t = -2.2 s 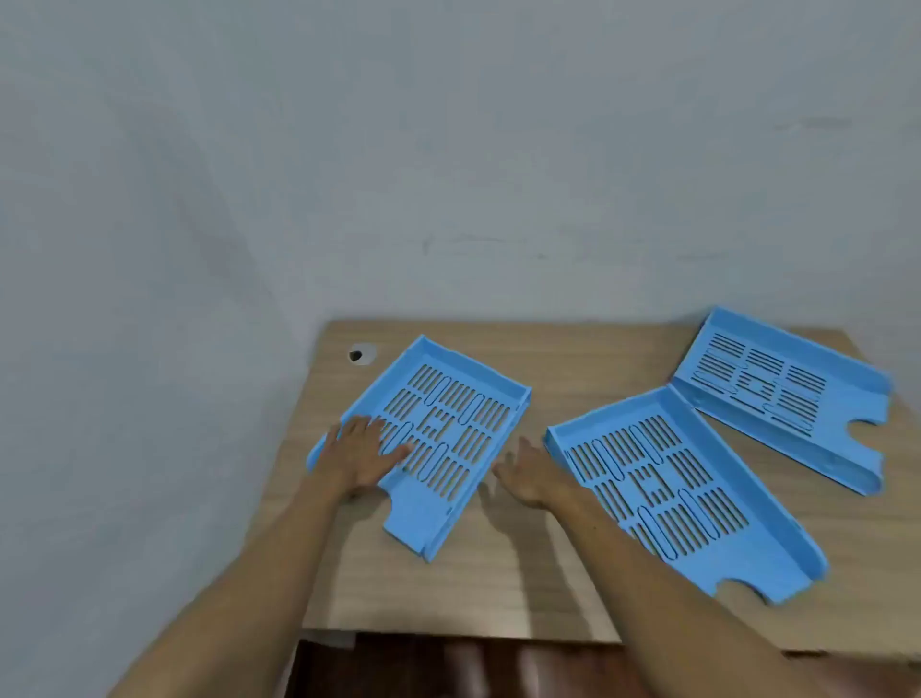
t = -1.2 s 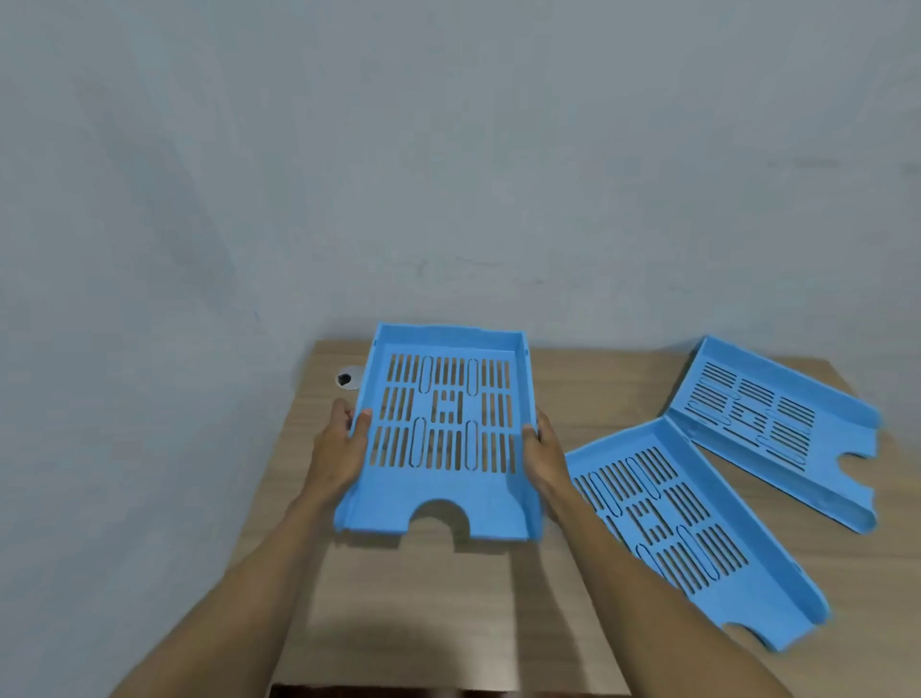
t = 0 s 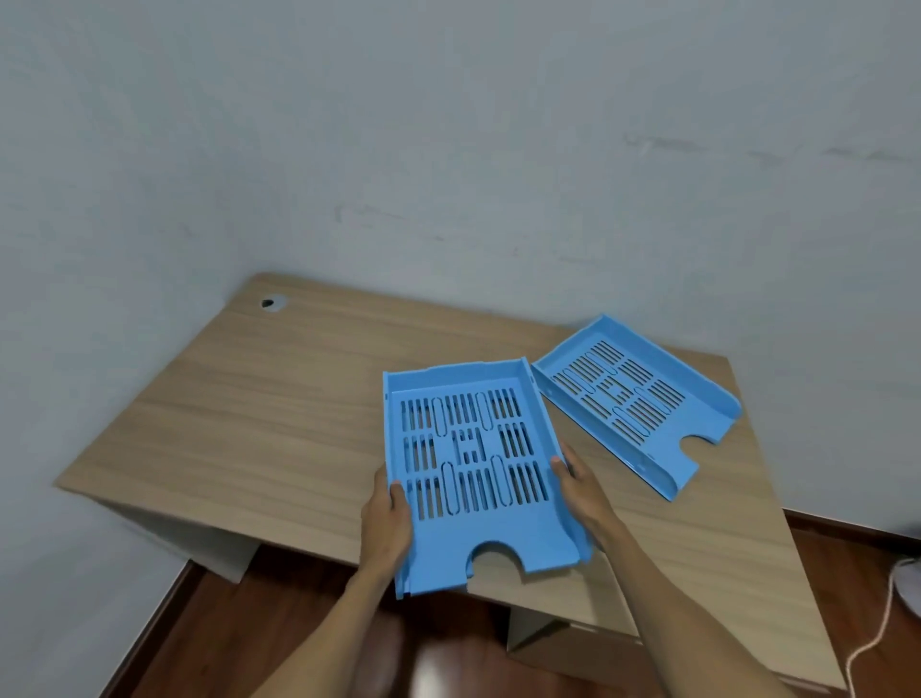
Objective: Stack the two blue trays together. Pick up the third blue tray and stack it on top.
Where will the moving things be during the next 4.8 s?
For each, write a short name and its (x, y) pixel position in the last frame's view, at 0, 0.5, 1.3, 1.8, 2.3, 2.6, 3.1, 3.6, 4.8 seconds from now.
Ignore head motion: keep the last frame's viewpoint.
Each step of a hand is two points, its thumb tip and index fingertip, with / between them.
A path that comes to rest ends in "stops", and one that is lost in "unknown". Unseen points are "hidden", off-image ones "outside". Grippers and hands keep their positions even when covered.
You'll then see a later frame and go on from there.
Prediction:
blue plastic slotted tray: (473, 463) (456, 447) (466, 439) (440, 417) (425, 406) stops
blue plastic slotted tray: (472, 475) (456, 470) (465, 457) (439, 435) (424, 422) stops
blue plastic slotted tray: (630, 400) (630, 400) (630, 400) (630, 400) (630, 400) (630, 400) (619, 399) (610, 408) (560, 338)
left hand: (396, 482)/(404, 466) (381, 441)/(396, 437) (390, 426)/(405, 422) (363, 391)/(377, 391) (356, 355)/(355, 350) (435, 336)/(435, 325) (582, 408)/(570, 403) (617, 419)/(605, 416) (489, 323)/(481, 315)
right hand: (554, 458)/(551, 434) (519, 470)/(530, 440) (537, 452)/(530, 451) (494, 434)/(492, 434) (518, 405)/(515, 409) (596, 381)/(595, 382) (723, 394)/(728, 387) (712, 390)/(708, 400) (654, 330)/(641, 328)

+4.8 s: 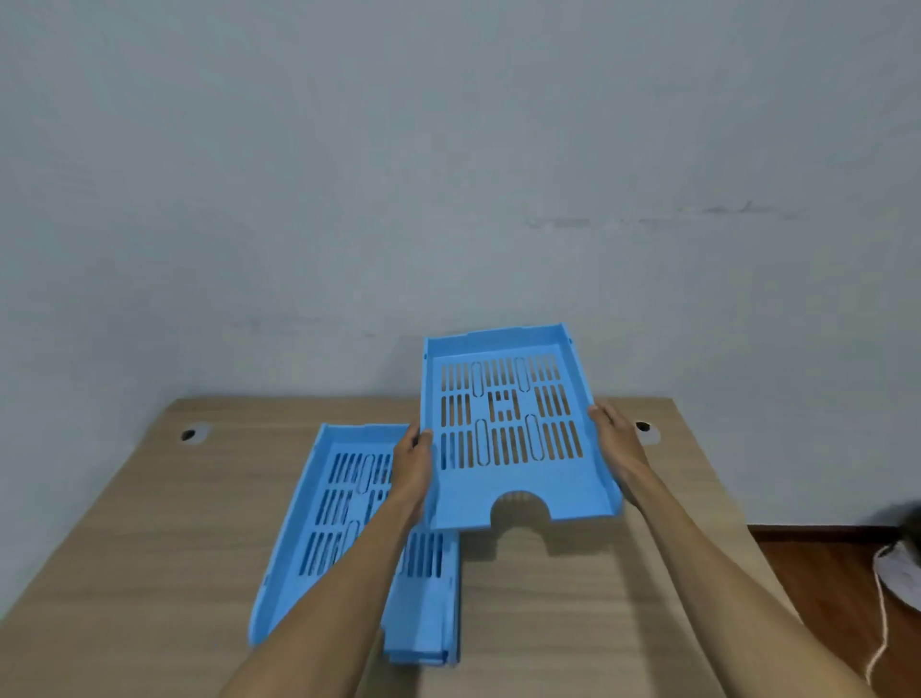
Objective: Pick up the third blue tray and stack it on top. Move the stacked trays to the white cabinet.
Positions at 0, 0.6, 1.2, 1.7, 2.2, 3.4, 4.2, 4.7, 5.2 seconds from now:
blue plastic slotted tray: (360, 521) (360, 521) (360, 521) (360, 521) (360, 521) (369, 521) (198, 602) outside hidden
blue plastic slotted tray: (367, 540) (367, 540) (367, 540) (367, 540) (367, 540) (375, 543) (223, 619) outside hidden
blue plastic slotted tray: (507, 422) (370, 479) (383, 496) (381, 491) (378, 498) (381, 493) (217, 533) outside hidden
left hand: (427, 433)/(418, 422) (270, 486)/(282, 478) (270, 502)/(291, 491) (270, 494)/(291, 490) (263, 506)/(285, 494) (276, 492)/(323, 511) outside/(85, 616) unknown
right hand: (593, 410)/(581, 408) (429, 484)/(431, 470) (445, 505)/(457, 492) (440, 503)/(454, 485) (440, 509)/(457, 493) (435, 490)/(410, 503) (297, 526)/(260, 564) outside unknown

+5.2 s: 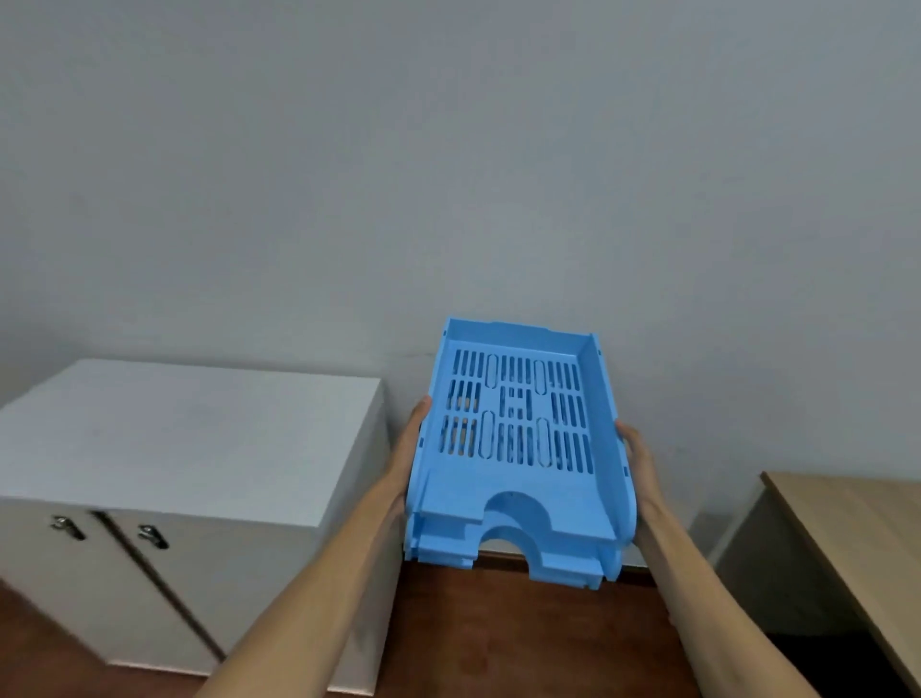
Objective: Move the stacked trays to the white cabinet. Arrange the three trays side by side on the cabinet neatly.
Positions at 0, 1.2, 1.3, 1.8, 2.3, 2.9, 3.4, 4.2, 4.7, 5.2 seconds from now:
blue plastic slotted tray: (514, 446) (258, 429) (262, 422) (274, 414) (282, 415) stops
blue plastic slotted tray: (512, 468) (267, 451) (271, 444) (285, 436) (295, 439) stops
blue plastic slotted tray: (517, 420) (261, 405) (265, 399) (277, 391) (282, 392) (274, 389) (252, 366) (54, 412) (48, 406) (56, 404)
left hand: (446, 401)/(472, 421) (165, 392)/(209, 410) (171, 384)/(215, 402) (190, 370)/(216, 393) (195, 371)/(221, 402) (180, 380)/(203, 391) (155, 366)/(175, 367) outside outside outside
right hand: (608, 425)/(578, 444) (308, 389)/(292, 408) (309, 383)/(297, 403) (314, 381)/(307, 405) (315, 381)/(304, 409) (315, 389)/(305, 407) (287, 362)/(291, 353) (72, 409)/(73, 395) (62, 410)/(64, 402) (88, 390)/(109, 382)

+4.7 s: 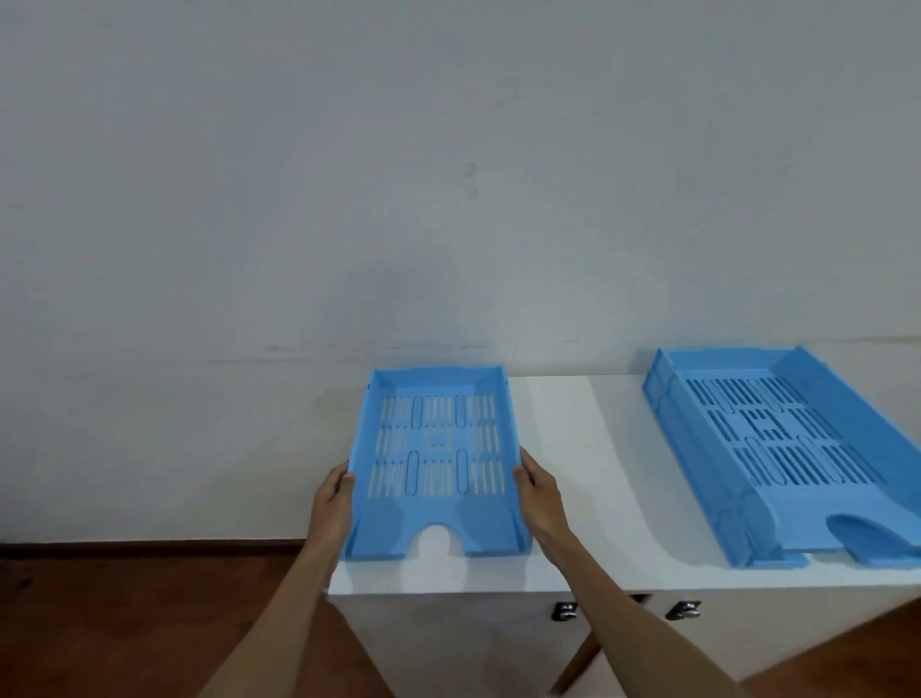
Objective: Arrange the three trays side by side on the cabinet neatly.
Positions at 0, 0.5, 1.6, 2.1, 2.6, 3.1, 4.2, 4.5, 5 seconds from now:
blue plastic slotted tray: (777, 439) (777, 439) (788, 445) (780, 424) (658, 384) (609, 443) (621, 462) (623, 462) (612, 438)
blue plastic slotted tray: (757, 474) (757, 474) (757, 474) (757, 474) (757, 474) (757, 474) (779, 466) (782, 465) (763, 444)
blue plastic slotted tray: (437, 456) (437, 452) (437, 452) (437, 452) (437, 452) (437, 452) (451, 462) (457, 461) (453, 437)
left hand: (350, 475)/(362, 466) (345, 438)/(344, 426) (769, 474)/(738, 447) (743, 464)/(729, 439) (600, 424)/(592, 396) (543, 470)/(526, 446) (570, 518)/(544, 465) (580, 517)/(542, 459) (560, 488)/(533, 438)
right hand: (519, 467)/(502, 454) (542, 437)/(539, 421) (916, 465)/(908, 426) (917, 442)/(891, 423) (778, 399)/(756, 376) (713, 470)/(709, 440) (703, 507)/(726, 453) (699, 511)/(720, 451) (686, 481)/(701, 429)

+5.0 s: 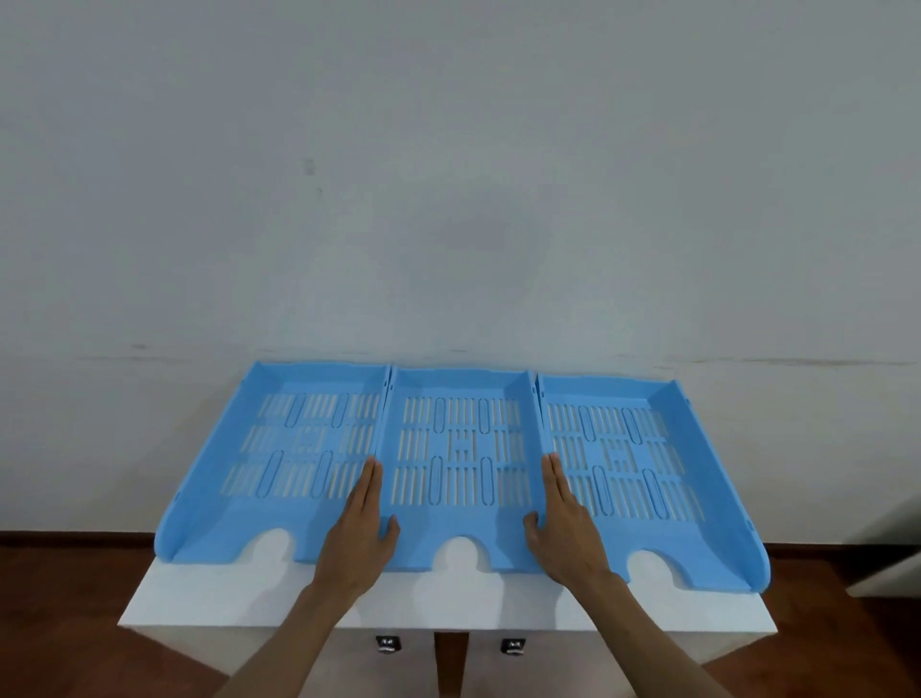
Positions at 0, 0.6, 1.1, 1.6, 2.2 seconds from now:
blue plastic slotted tray: (623, 472) (612, 451) stops
left hand: (395, 514)/(372, 459) (387, 476)/(371, 440) (400, 486)/(371, 436) (393, 489)/(379, 442) (384, 519)/(368, 470)
right hand: (531, 510)/(554, 456) (539, 487)/(551, 449) (522, 480)/(543, 437) (522, 498)/(541, 446) (535, 512)/(548, 471)

